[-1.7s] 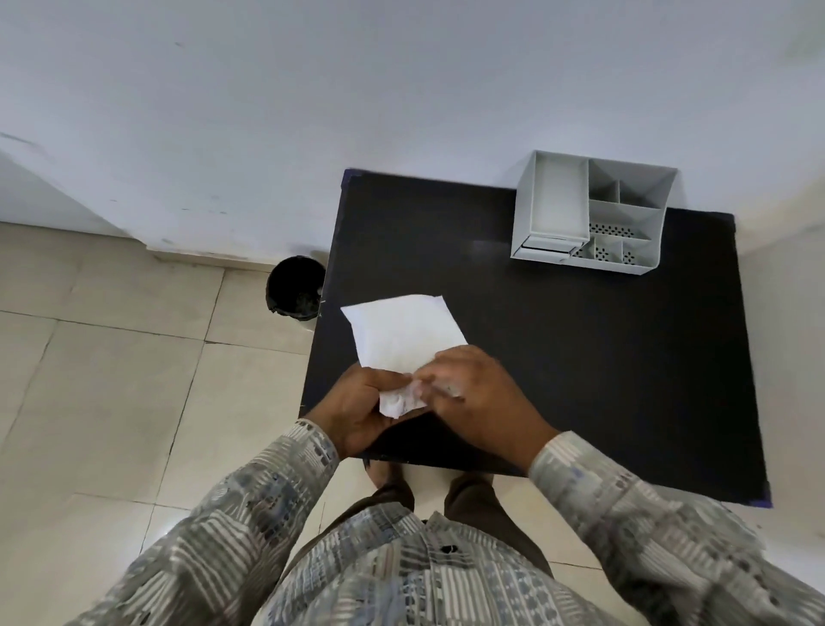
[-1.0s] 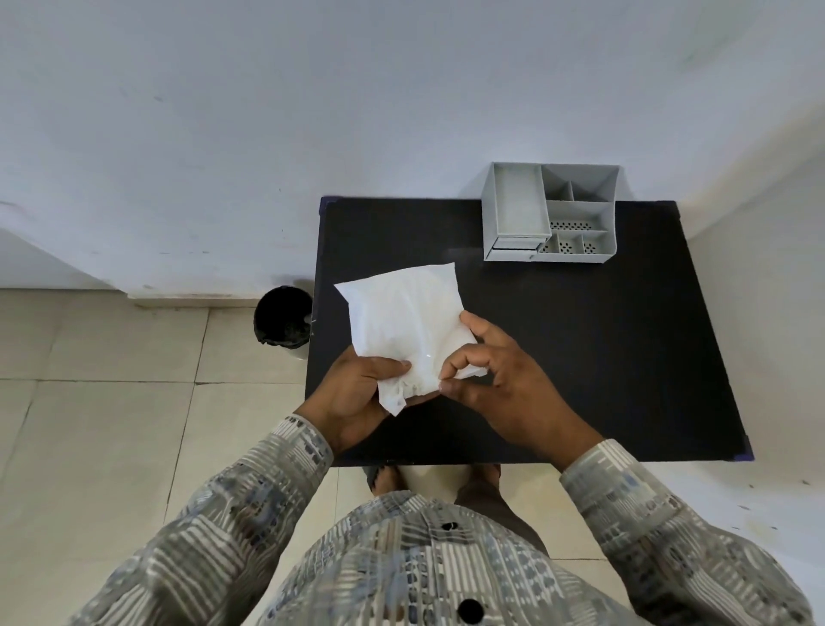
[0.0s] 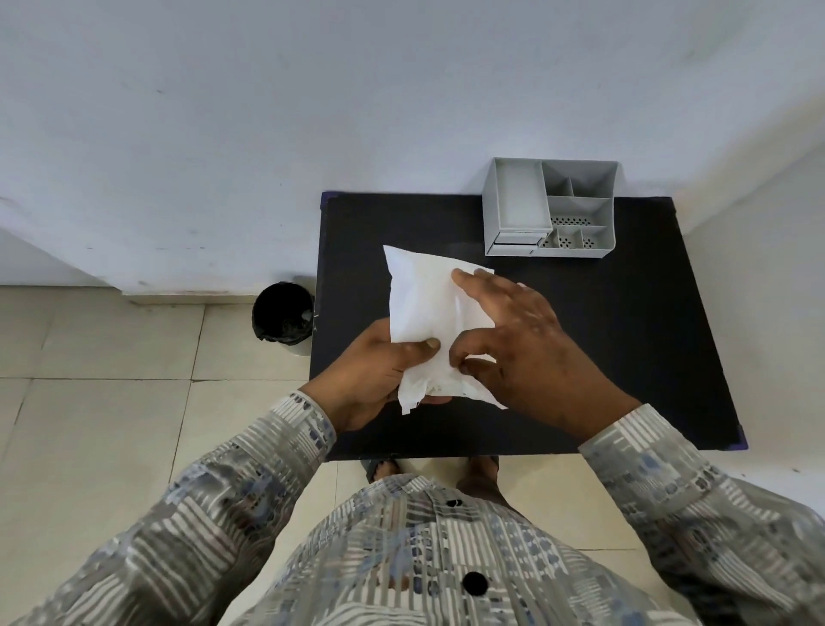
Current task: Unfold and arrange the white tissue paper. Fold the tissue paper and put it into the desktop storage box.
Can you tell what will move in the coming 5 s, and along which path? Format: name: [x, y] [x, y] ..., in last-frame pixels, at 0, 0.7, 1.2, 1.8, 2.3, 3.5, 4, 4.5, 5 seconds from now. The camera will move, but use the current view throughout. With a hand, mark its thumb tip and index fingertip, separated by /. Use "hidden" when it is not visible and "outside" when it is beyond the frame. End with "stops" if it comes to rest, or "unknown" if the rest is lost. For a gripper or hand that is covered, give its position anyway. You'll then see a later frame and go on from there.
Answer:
white paper sleeve with blue markings: [441, 325] [423, 322] [440, 344] [412, 361] [415, 371] [373, 389] [379, 384] [393, 394] [393, 394]
white tissue in thin plastic: hidden hidden hidden hidden hidden [446, 387] [460, 381] [526, 335] [532, 284]
left hand: [434, 345]/[446, 322] [420, 313]/[431, 309] [401, 342]/[396, 345] [400, 358]/[394, 357] [409, 367]/[393, 359] [409, 420]/[421, 372] [415, 429]/[427, 377] [475, 362]/[470, 310] [545, 329]/[549, 312]
right hand: [455, 375]/[455, 373] [445, 375]/[436, 313] [470, 345]/[453, 338] [441, 366]/[424, 362] [440, 365]/[420, 366] [446, 389]/[457, 389] [487, 376]/[489, 380] [558, 317]/[553, 315] [611, 311]/[629, 252]

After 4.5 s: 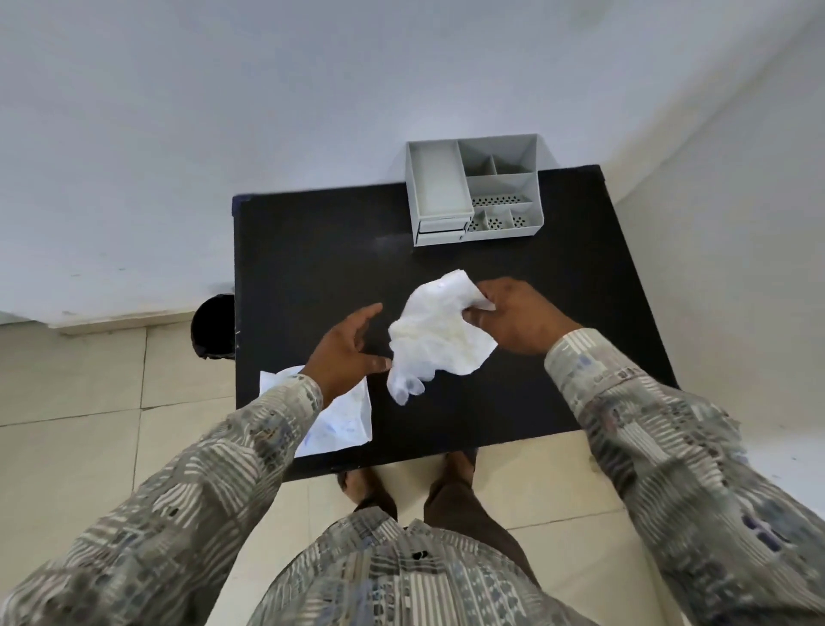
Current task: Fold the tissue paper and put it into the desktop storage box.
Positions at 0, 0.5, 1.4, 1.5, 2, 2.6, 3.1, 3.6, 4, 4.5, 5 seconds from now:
white tissue in thin plastic: [438, 333] [436, 279] [529, 345] [537, 348] [515, 338] [513, 344] [519, 365] [511, 328] [492, 295] [511, 279] [512, 262]
left hand: [394, 366]/[386, 311] [454, 325]/[459, 306] [541, 370]/[540, 363] [550, 373]/[542, 365] [502, 339]/[522, 346] [532, 372]/[504, 348] [481, 317]/[470, 300] [527, 358]/[499, 329] [499, 321]/[476, 300] [430, 228]/[427, 220] [435, 251]/[431, 254]
right hand: [467, 310]/[465, 308] [505, 303]/[529, 235] [534, 311]/[521, 285] [540, 292]/[526, 265] [533, 349]/[513, 348] [539, 347]/[517, 348] [538, 384]/[527, 356] [531, 341]/[527, 285] [505, 315]/[494, 310] [516, 298]/[523, 273] [520, 278]/[524, 258]

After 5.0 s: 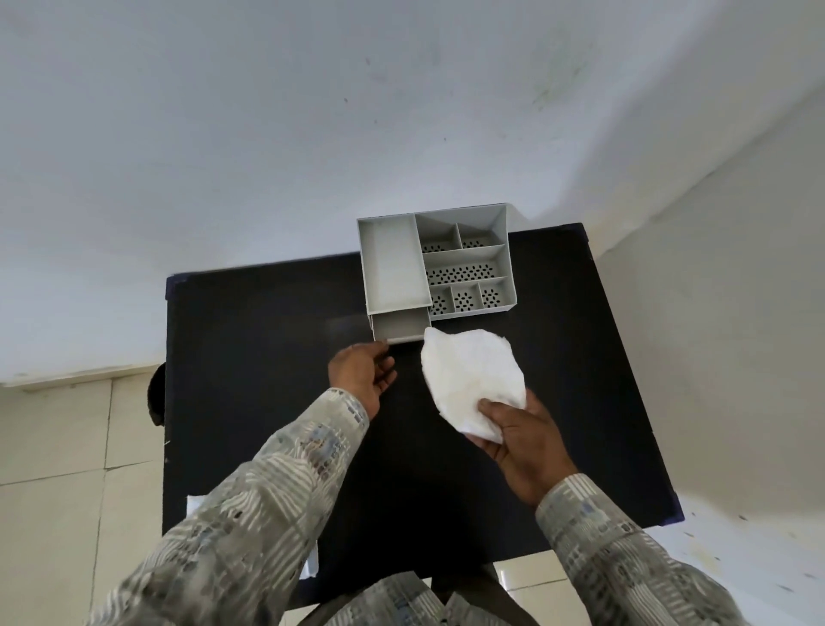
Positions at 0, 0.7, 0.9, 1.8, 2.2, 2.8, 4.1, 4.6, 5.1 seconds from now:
white tissue in thin plastic: [472, 379] [455, 376] [436, 373] [406, 350] [405, 349] [397, 347] [403, 326] [402, 322] hidden
small gray organizer drawer: [401, 328] [398, 363] [388, 372] [409, 374] [409, 374] [405, 377] [405, 348] [403, 334] [405, 313]
left hand: [388, 352]/[386, 350] [389, 402]/[386, 402] [380, 380]/[387, 395] [378, 380]/[387, 374] [388, 392]/[381, 360] [419, 404]/[395, 348] [392, 364]/[393, 341] [389, 344]/[392, 320] [390, 345]/[391, 323]
right hand: [479, 402]/[487, 372] [465, 400]/[471, 365] [448, 392]/[451, 360] [433, 381]/[422, 341] [423, 354]/[420, 327] [412, 367]/[393, 325] [420, 351]/[416, 343] [427, 340]/[415, 318] [434, 363]/[425, 338]

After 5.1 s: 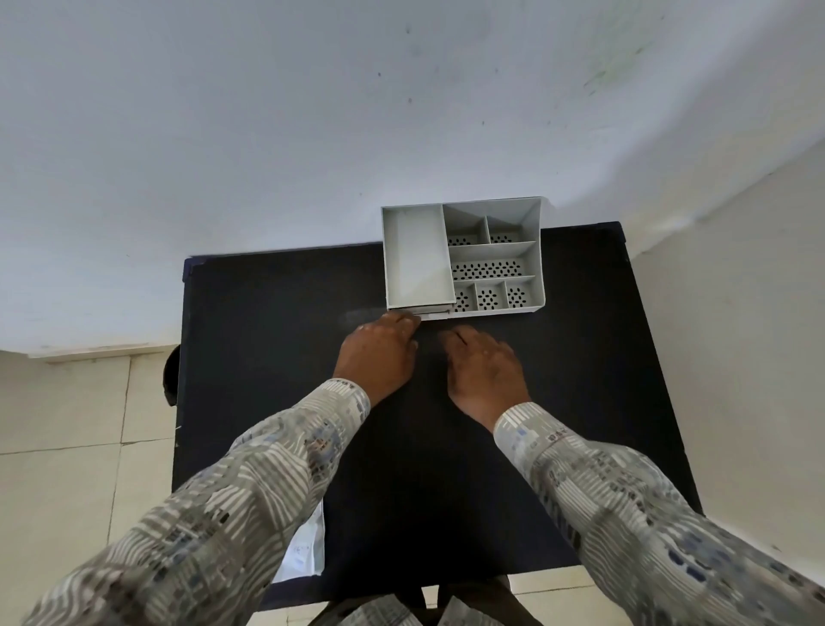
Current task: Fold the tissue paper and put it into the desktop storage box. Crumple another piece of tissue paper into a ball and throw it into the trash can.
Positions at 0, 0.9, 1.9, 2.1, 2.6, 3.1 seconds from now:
white paper sleeve with blue markings: [304, 549] [250, 547] outside outside outside outside
left hand: [410, 343]/[412, 319] [280, 488]/[247, 458] outside outside outside outside
right hand: [455, 365]/[447, 337] [329, 478]/[337, 434] outside outside outside outside

